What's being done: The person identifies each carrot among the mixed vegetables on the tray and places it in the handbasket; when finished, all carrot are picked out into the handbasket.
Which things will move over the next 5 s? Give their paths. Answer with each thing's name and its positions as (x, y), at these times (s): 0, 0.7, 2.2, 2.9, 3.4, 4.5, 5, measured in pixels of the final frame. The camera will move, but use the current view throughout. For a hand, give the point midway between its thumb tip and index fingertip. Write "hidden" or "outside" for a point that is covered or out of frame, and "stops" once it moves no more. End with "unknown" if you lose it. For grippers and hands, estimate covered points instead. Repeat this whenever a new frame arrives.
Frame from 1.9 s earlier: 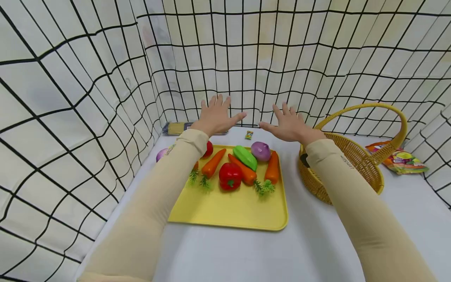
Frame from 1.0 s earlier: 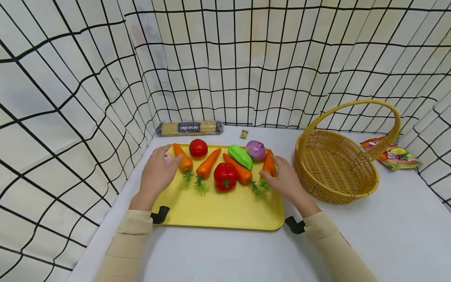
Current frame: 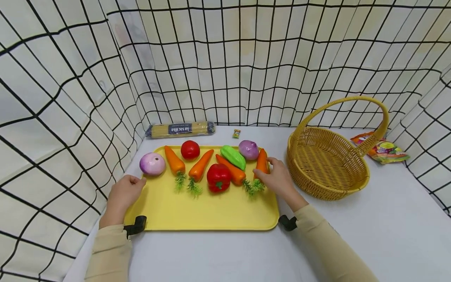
orange carrot with green leaves: (262, 163) (262, 163) (262, 163) (265, 153) (271, 154) (335, 156) (338, 155)
right hand: (252, 164) (252, 166) (260, 171) (264, 160) (272, 162) (344, 159) (341, 160)

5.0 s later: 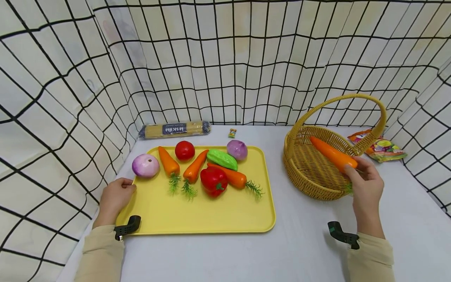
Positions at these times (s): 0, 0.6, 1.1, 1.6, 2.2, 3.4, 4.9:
orange carrot with green leaves: (335, 155) (315, 161) (309, 162) (304, 166) (302, 171) stops
right hand: (339, 159) (320, 160) (310, 161) (310, 161) (288, 160) (235, 178) (237, 177)

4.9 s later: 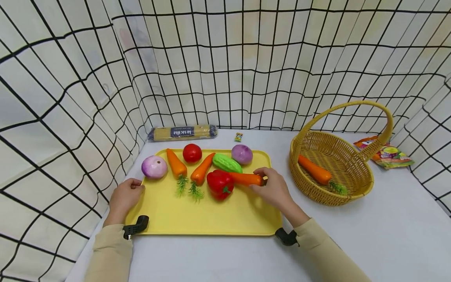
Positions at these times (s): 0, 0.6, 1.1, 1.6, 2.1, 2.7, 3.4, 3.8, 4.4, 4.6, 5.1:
orange carrot with green leaves: (245, 179) (266, 170) (299, 161) (322, 164) (338, 162) (328, 156) (322, 160) stops
right hand: (244, 179) (270, 173) (305, 166) (329, 168) (344, 166) (329, 158) (324, 160) (320, 162) (324, 161) (322, 158) (288, 156)

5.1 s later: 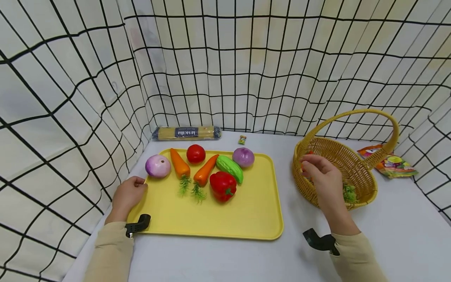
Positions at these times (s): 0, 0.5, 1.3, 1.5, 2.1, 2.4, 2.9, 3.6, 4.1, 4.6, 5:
orange carrot with green leaves: (204, 172) (204, 172) (204, 172) (204, 172) (205, 169) (205, 168) (206, 168) (199, 184) (201, 190) (208, 187) (238, 182)
right hand: (293, 160) (233, 175) (186, 173) (183, 171) (188, 170) (187, 170) (188, 171) (185, 193) (192, 199) (205, 190) (236, 185)

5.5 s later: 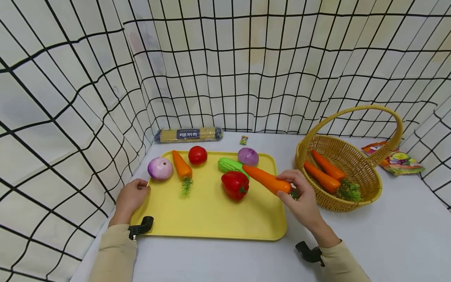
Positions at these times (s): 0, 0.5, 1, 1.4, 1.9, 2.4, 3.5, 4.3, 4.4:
orange carrot with green leaves: (268, 180) (297, 176) (327, 174) (340, 171) (328, 175) (323, 174) (321, 177) stops
right hand: (269, 184) (305, 176) (337, 170) (351, 168) (331, 171) (324, 173) (336, 168) (278, 173) (264, 175)

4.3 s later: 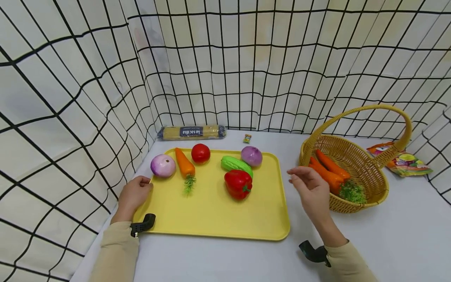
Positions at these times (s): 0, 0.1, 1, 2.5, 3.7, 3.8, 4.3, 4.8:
orange carrot with green leaves: (185, 163) (185, 163) (185, 163) (183, 162) (187, 170) (188, 167) (200, 164) (239, 162)
right hand: (283, 173) (269, 174) (192, 178) (175, 169) (185, 174) (187, 172) (201, 167) (242, 163)

